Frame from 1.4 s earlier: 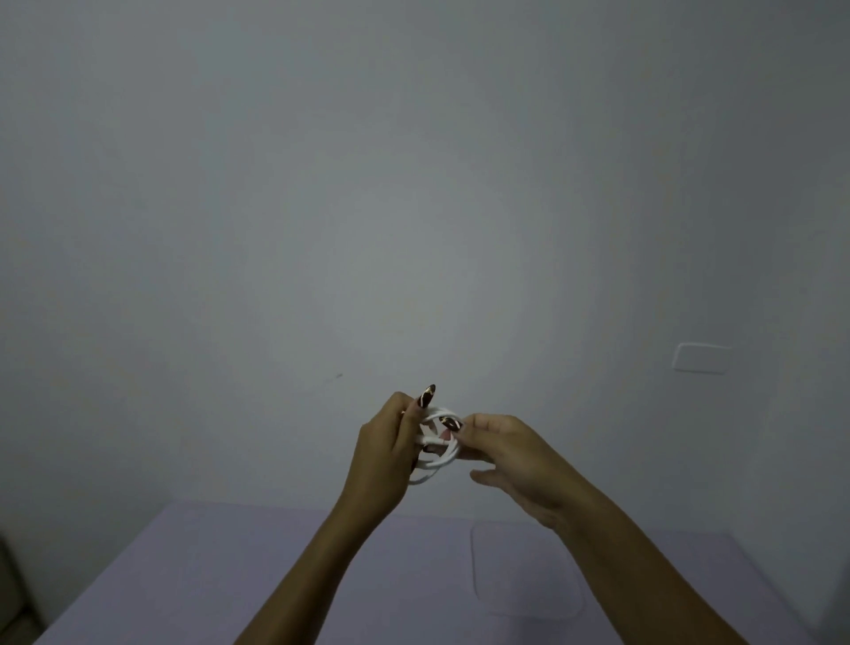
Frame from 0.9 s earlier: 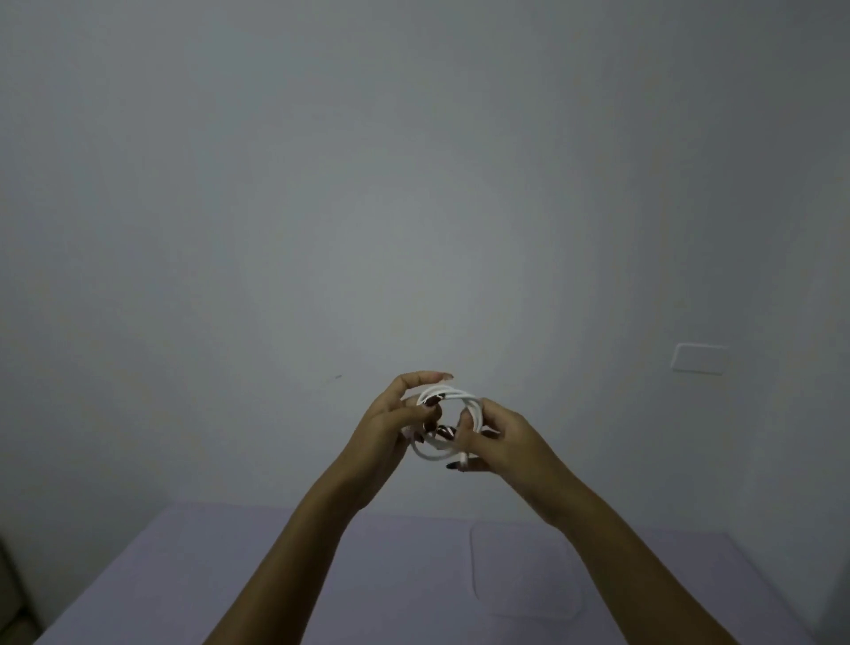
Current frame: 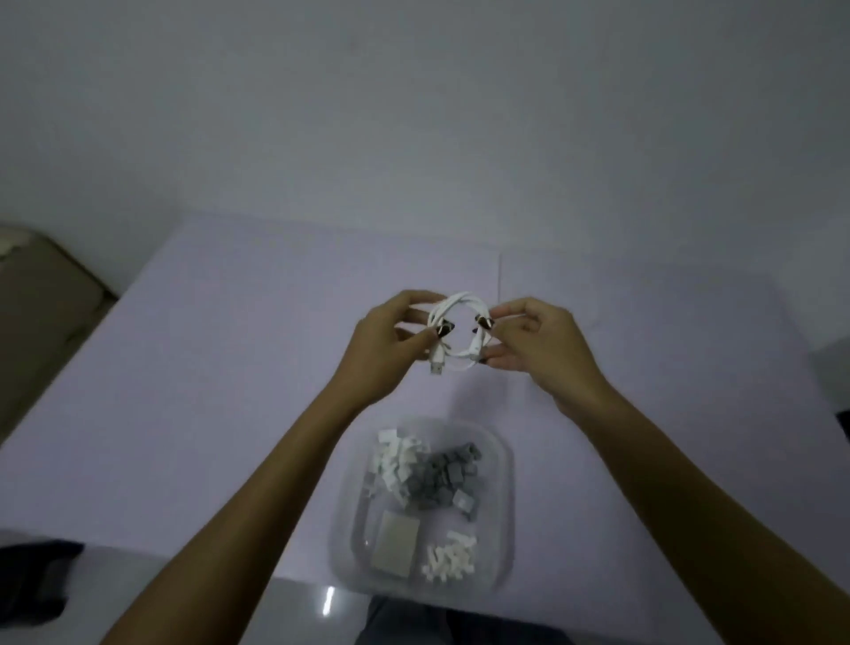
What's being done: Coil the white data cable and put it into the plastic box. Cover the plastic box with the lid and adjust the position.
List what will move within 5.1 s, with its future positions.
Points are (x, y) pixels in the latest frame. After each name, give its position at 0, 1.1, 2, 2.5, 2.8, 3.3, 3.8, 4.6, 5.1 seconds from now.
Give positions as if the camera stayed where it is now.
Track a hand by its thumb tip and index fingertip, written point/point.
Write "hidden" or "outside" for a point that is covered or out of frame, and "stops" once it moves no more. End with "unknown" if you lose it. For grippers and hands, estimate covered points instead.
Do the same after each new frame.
white data cable: (460, 330) (422, 538) (522, 423) stops
clear plastic box with small parts: (422, 508) (422, 508) (455, 481) (525, 404) stops
clear plastic lid: (547, 287) (547, 287) (547, 287) (547, 287) (547, 287) (545, 290) (561, 251) (531, 390) (531, 395)
left hand: (440, 327)/(443, 302) (400, 503)/(398, 494) (388, 438)/(403, 445) (466, 361)/(479, 360) (457, 324)/(456, 314) (515, 252)/(495, 255) (474, 200)/(504, 208) (484, 357)/(468, 332) (481, 363)/(466, 339)
right hand: (495, 328)/(489, 323) (447, 493)/(451, 513) (513, 478)/(519, 452) (580, 388)/(585, 371) (610, 336)/(609, 335) (575, 262)/(590, 271) (644, 226)/(625, 235) (582, 384)/(605, 364) (578, 389)/(592, 362)

